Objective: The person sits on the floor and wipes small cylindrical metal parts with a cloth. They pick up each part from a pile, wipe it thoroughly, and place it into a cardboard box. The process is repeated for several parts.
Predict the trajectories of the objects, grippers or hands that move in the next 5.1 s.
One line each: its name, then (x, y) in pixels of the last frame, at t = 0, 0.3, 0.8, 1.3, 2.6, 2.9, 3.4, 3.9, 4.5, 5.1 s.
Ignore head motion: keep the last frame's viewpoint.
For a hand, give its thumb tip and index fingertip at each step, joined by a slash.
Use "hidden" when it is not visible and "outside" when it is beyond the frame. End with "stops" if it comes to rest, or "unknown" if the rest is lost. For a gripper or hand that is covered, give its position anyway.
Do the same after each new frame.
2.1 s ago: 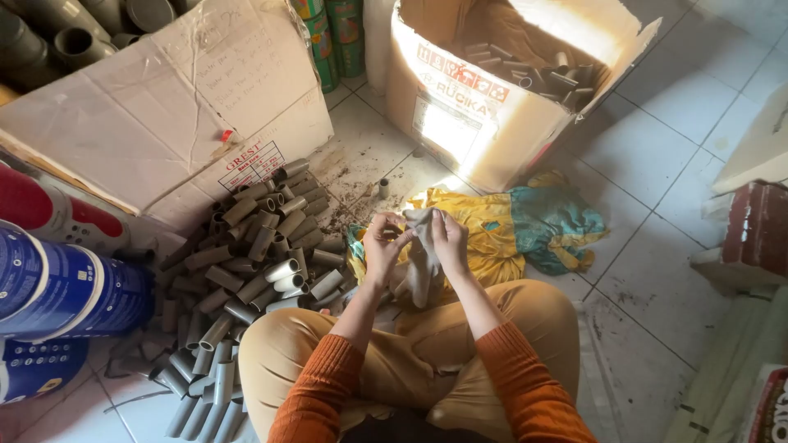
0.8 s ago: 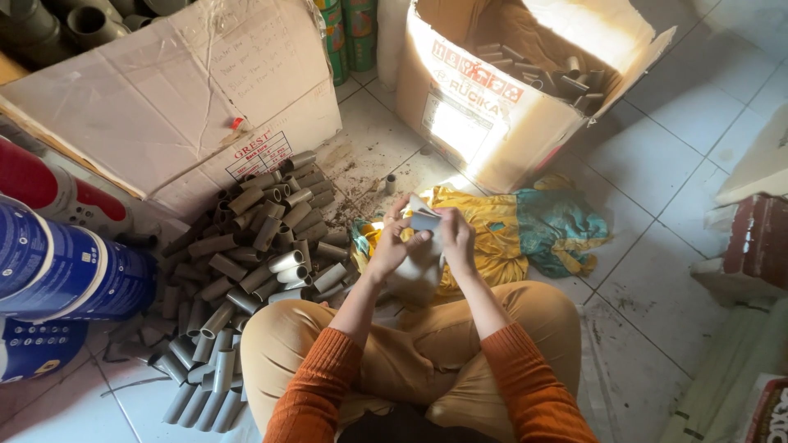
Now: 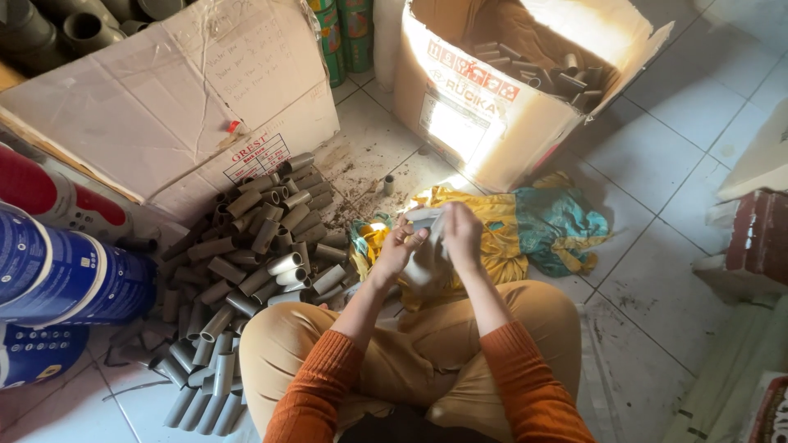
short grey pipe fitting: (421, 229) (418, 215) (438, 212) (531, 37) hidden hidden hidden hidden hidden hidden
short grey pipe fitting: hidden hidden hidden hidden hidden hidden (368, 231) (376, 233) (394, 237) (378, 226)
beige wiping cloth: (427, 252) (465, 230) (483, 232) stops
yellow and teal cloth: (505, 231) (505, 231) (505, 231) (505, 231) (505, 231) (461, 241) (460, 245) (456, 248) (461, 245) (463, 242)
left hand: (430, 230)/(428, 239) (400, 212)/(406, 201) (395, 211)/(404, 212) (384, 215)/(385, 214) (365, 287)/(363, 281) (368, 260)/(365, 260) (377, 227)/(362, 232) (380, 231)/(372, 238) (396, 241)/(384, 234) (383, 217)/(365, 215)
right hand: (445, 208)/(440, 214) (504, 188)/(516, 181) (441, 212)/(445, 197) (499, 120)/(505, 103) (396, 238)/(403, 234) (393, 246)/(400, 243) (400, 234)/(386, 217) (394, 226)/(391, 226) (425, 213)/(424, 214) (393, 228)/(390, 217)

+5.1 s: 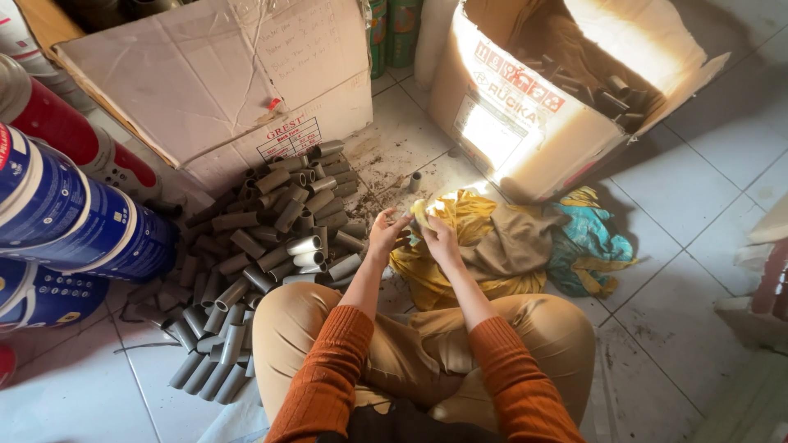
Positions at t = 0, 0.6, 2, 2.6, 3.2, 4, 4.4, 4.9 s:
short grey pipe fitting: (405, 221) (423, 224) (391, 223) (400, 208) (365, 200) (399, 206) (425, 218) (441, 238)
beige wiping cloth: (518, 241) (518, 241) (518, 241) (518, 241) (518, 241) (506, 240) (513, 225) (458, 237)
yellow and teal cloth: (502, 246) (502, 248) (500, 246) (505, 244) (522, 250) (541, 243) stops
left hand: (413, 213)/(394, 209) (420, 223)/(409, 221) (394, 228)/(396, 214) (408, 210)/(403, 201) (383, 210)/(369, 198) (407, 208)/(403, 203) (426, 218)/(419, 196) (452, 236)/(455, 231)
right hand: (420, 226)/(418, 214) (452, 208)/(450, 209) (404, 248)/(403, 223) (408, 232)/(412, 220) (396, 259)/(402, 257) (532, 204)/(541, 200) (561, 205)/(555, 196) (447, 240)/(455, 218)

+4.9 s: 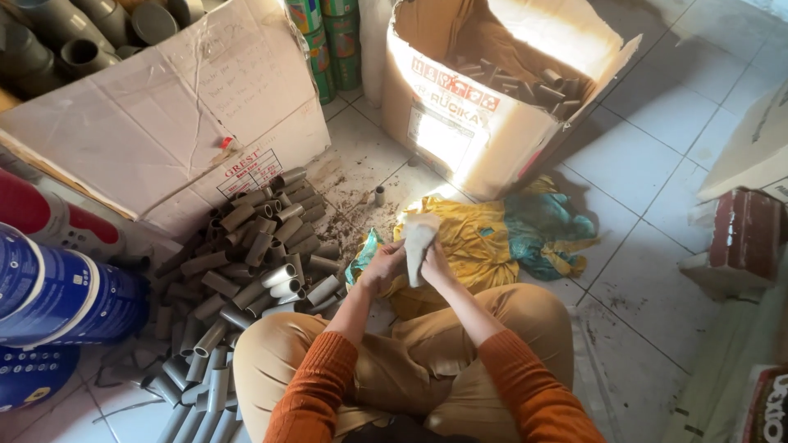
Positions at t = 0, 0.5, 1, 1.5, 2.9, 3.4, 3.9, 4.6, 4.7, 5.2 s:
short grey pipe fitting: (406, 247) (411, 234) (390, 236) (397, 232) (404, 250) (394, 225) (402, 236) (417, 235) (422, 230) hidden
beige wiping cloth: (420, 244) (435, 241) (411, 255) (407, 269) (411, 270) (410, 265) (417, 239) (429, 245) (434, 240) (431, 235)
left hand: (415, 244)/(418, 239) (402, 232)/(408, 225) (383, 221)/(380, 215) (395, 223)/(388, 212) (396, 246)/(406, 244) (395, 225)/(389, 212) (395, 224)/(394, 231) (414, 243)/(410, 236) (417, 242)/(412, 235) (416, 244)/(403, 247)
right hand: (414, 248)/(418, 226) (426, 240)/(427, 234) (410, 269)/(407, 265) (405, 259)/(409, 247) (417, 260)/(421, 262) (408, 251)/(412, 249) (406, 248)/(409, 243) (435, 229)/(434, 218) (443, 222)/(441, 211) (424, 231)/(429, 220)

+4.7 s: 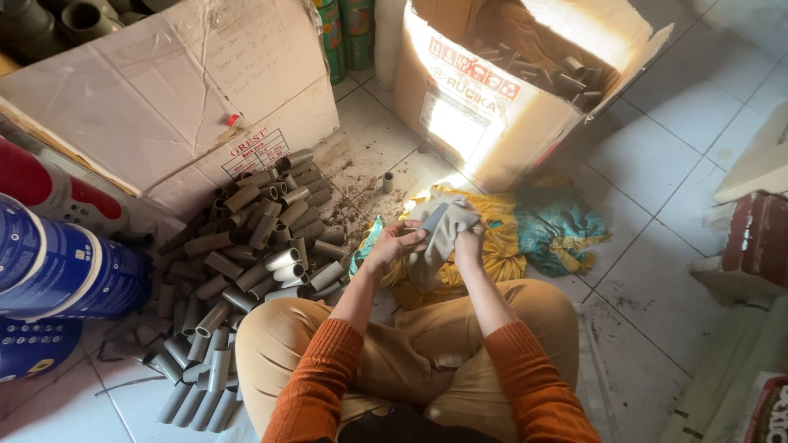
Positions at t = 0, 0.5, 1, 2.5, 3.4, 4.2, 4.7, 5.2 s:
short grey pipe fitting: (432, 221) hidden hidden hidden (427, 229) (403, 219) stops
beige wiping cloth: (445, 233) (441, 227) (442, 236) (432, 248) (442, 249) (443, 221) (430, 242) (413, 258)
left hand: (426, 233)/(422, 226) (424, 235)/(411, 238) (435, 232)/(428, 227) (430, 228)/(430, 227) (424, 233)/(430, 225) (395, 213)/(399, 203) (386, 207)/(399, 207) (393, 215)/(400, 211)
right hand: (454, 214)/(453, 203) (433, 222)/(439, 211) (449, 224)/(449, 215) (433, 215)/(434, 222) (436, 232)/(434, 230) (479, 196)/(467, 187) (427, 227)/(431, 213) (409, 240)/(407, 240)

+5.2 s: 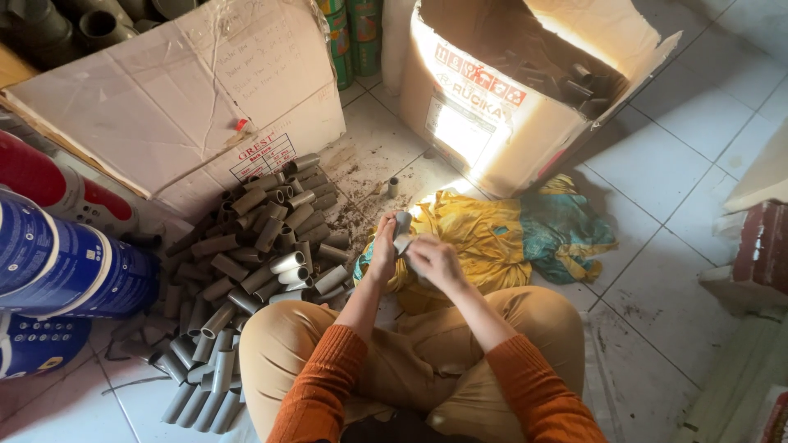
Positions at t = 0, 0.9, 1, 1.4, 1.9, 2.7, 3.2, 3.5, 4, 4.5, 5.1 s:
short grey pipe fitting: (401, 226) (406, 227) (404, 226) (411, 229) (418, 235) (413, 233) (414, 238) (416, 239) (407, 231) stops
beige wiping cloth: (416, 263) (444, 237) (468, 220) (437, 229) (434, 248) (422, 258) (426, 254) (428, 251) (434, 238) (420, 253) (447, 236)
left hand: (397, 220)/(404, 216) (400, 216)/(407, 205) (399, 215)/(406, 206) (404, 214)/(414, 206) (411, 217)/(423, 212) (408, 219)/(417, 216) (413, 224)/(420, 218) (414, 224)/(422, 219) (402, 218)/(413, 222) stops
right hand: (413, 245)/(410, 245) (476, 220)/(475, 206) (492, 217)/(507, 208) (435, 244)/(437, 221) (448, 218)/(441, 225) (419, 246)/(420, 237) (423, 237)/(423, 230) (432, 227)/(432, 221) (431, 226)/(437, 212) (414, 244)/(412, 238) (461, 212)/(463, 196)

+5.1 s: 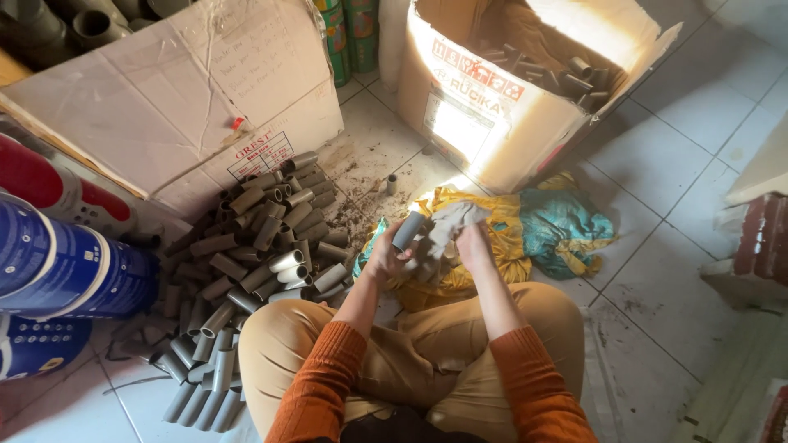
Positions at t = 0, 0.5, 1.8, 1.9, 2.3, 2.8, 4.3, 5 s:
beige wiping cloth: (447, 234) (431, 250) (444, 239) (451, 231) (429, 243) (434, 242) (433, 248) (427, 255)
right hand: (460, 209)/(462, 193) (425, 240)/(429, 215) (448, 212)/(448, 212) (461, 209)/(458, 206) (420, 244)/(429, 217) (430, 231)/(433, 219) (433, 244)/(432, 225) (424, 236)/(421, 226)

